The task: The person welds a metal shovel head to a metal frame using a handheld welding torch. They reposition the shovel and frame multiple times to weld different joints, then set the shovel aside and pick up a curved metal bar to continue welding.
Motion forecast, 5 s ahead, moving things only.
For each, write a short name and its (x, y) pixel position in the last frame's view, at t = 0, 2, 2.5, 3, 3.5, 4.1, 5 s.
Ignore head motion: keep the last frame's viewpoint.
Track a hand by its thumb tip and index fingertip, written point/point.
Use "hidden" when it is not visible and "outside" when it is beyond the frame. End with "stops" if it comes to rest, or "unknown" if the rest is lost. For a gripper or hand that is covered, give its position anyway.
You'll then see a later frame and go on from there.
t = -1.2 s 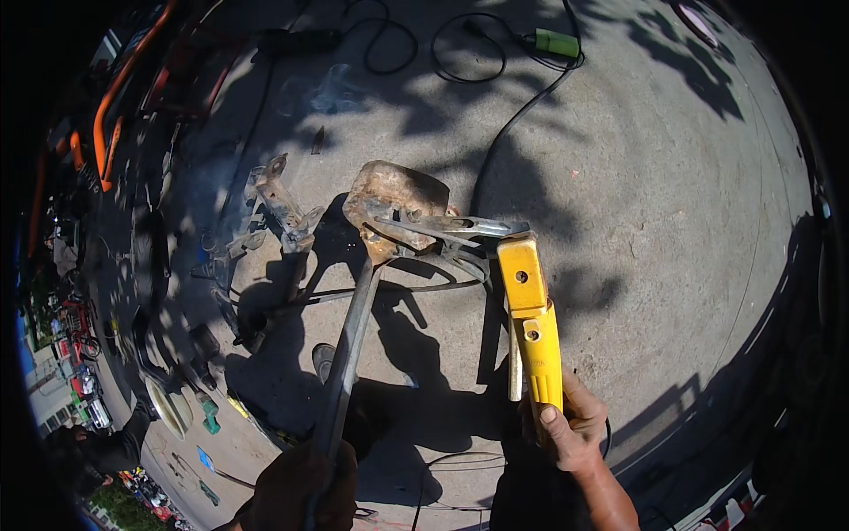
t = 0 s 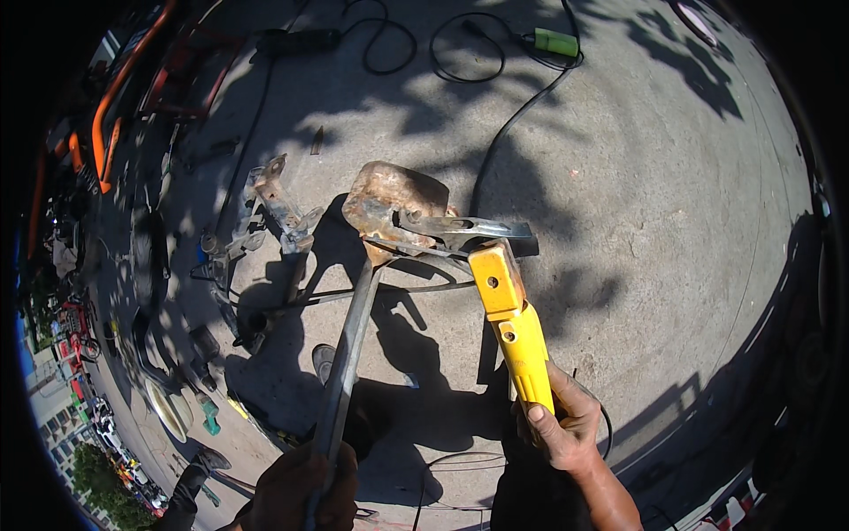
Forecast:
yellow welding electrode holder with rod: (515, 329) (510, 330) (511, 329) (539, 325) (516, 329) (510, 332) (525, 329)

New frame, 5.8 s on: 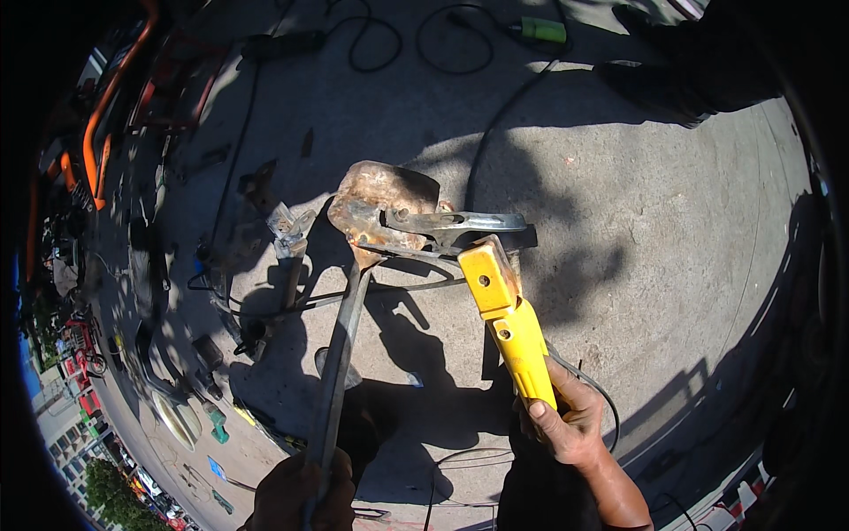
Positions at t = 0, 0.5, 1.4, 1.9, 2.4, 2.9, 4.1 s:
yellow welding electrode holder with rod: (511, 328) (510, 328) (535, 318) (516, 326) (507, 328) stops
right hand: (529, 407)/(535, 359) (530, 405)/(534, 358) (546, 399)/(549, 354) (532, 406)/(540, 354) stops

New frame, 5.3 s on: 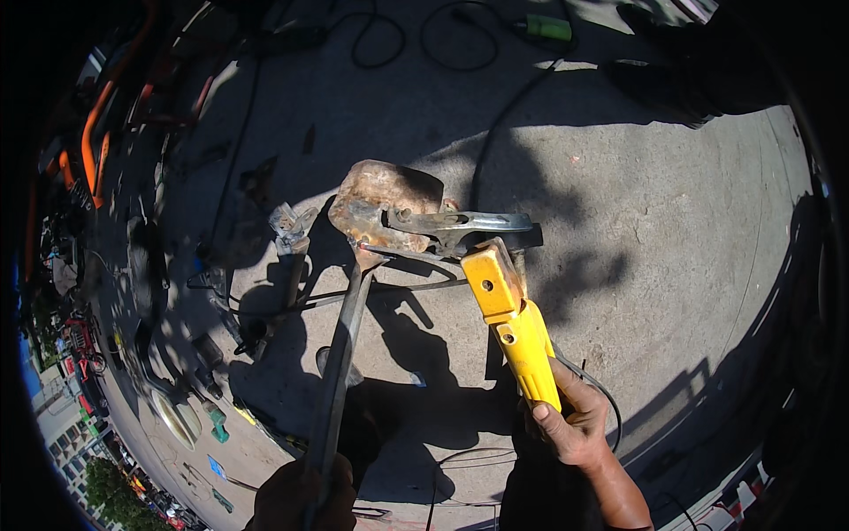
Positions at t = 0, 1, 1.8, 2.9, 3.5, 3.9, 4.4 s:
yellow welding electrode holder with rod: (513, 332) (532, 324) (511, 333) (540, 322) (528, 329) (514, 333) (511, 331)

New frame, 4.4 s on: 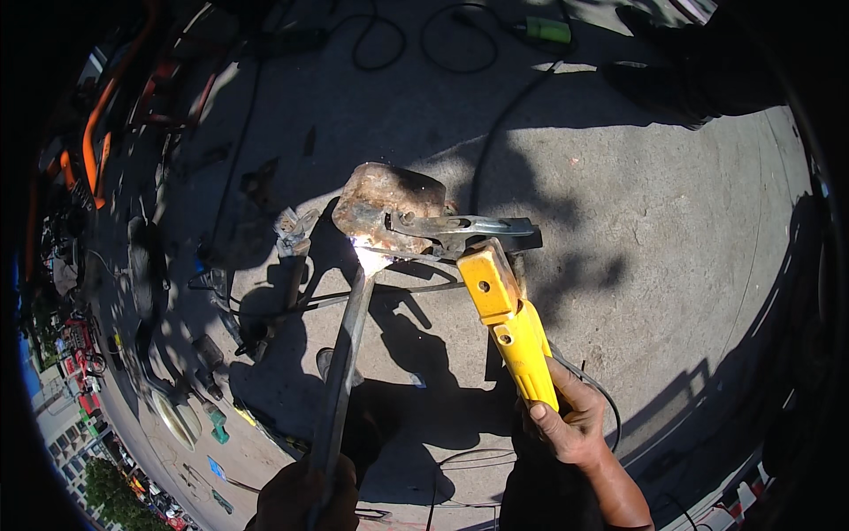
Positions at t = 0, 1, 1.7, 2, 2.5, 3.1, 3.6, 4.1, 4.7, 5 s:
yellow welding electrode holder with rod: (511, 332) (519, 335) (512, 333) (510, 333) (511, 333) (560, 322) (550, 322) (528, 331) (513, 329) (514, 329)
right hand: (531, 408)/(539, 356) (535, 410)/(543, 361) (530, 409)/(538, 359) (531, 408)/(539, 356) (531, 408)/(538, 358) (561, 403)/(559, 356) (555, 402)/(557, 357) (540, 408)/(546, 359) (531, 406)/(537, 356) (532, 407)/(536, 357)

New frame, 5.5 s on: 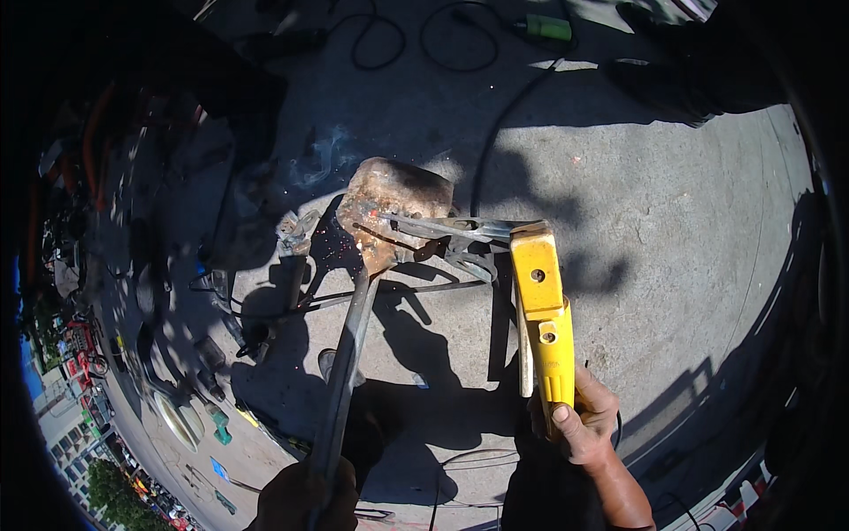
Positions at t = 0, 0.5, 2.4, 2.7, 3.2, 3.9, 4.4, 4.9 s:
rusty shovel with metal pipe handle: (375, 254) (376, 252) (385, 250) (385, 247) (381, 244) (385, 246) (387, 239) (392, 239)
yellow welding electrode holder with rod: (548, 328) (534, 328) (581, 354) (581, 357) (583, 358) (573, 357) stops
left hand: (313, 470)/(355, 480) (312, 466)/(356, 479) (329, 495)/(361, 493) (333, 494)/(359, 490) (332, 492)/(359, 488) (341, 491)/(364, 485) (351, 492)/(360, 481) (349, 494)/(359, 482)
right hand: (549, 407)/(549, 360) (544, 406)/(548, 360) (576, 426)/(574, 378) (577, 429)/(575, 378) (574, 430)/(578, 379) stops

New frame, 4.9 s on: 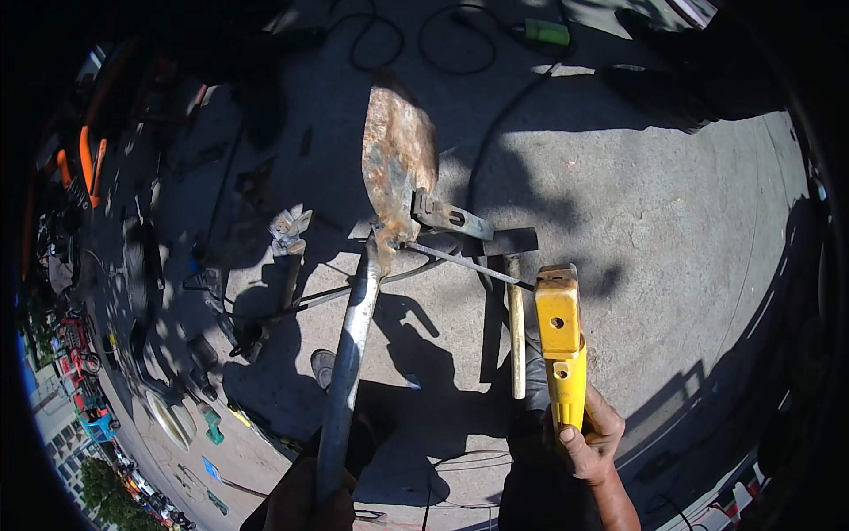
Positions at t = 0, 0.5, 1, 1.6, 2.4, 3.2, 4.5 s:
rusty shovel with metal pipe handle: (386, 240) (441, 244) (488, 324) (454, 330) (425, 301) (441, 283) (453, 280)
yellow welding electrode holder with rod: (564, 360) (639, 355) (647, 376) (664, 386) (590, 390) (622, 373) (596, 356)
left hand: (342, 493)/(352, 481) (329, 470)/(319, 447) (376, 454)/(361, 435) (360, 423)/(349, 414) (338, 407)/(325, 397) (351, 416)/(337, 400) (364, 423)/(348, 409)
right hand: (560, 430)/(568, 378) (616, 427)/(604, 389) (629, 436)/(622, 407) (652, 441)/(632, 418) (597, 449)/(595, 413) (610, 436)/(614, 399) (591, 424)/(603, 386)

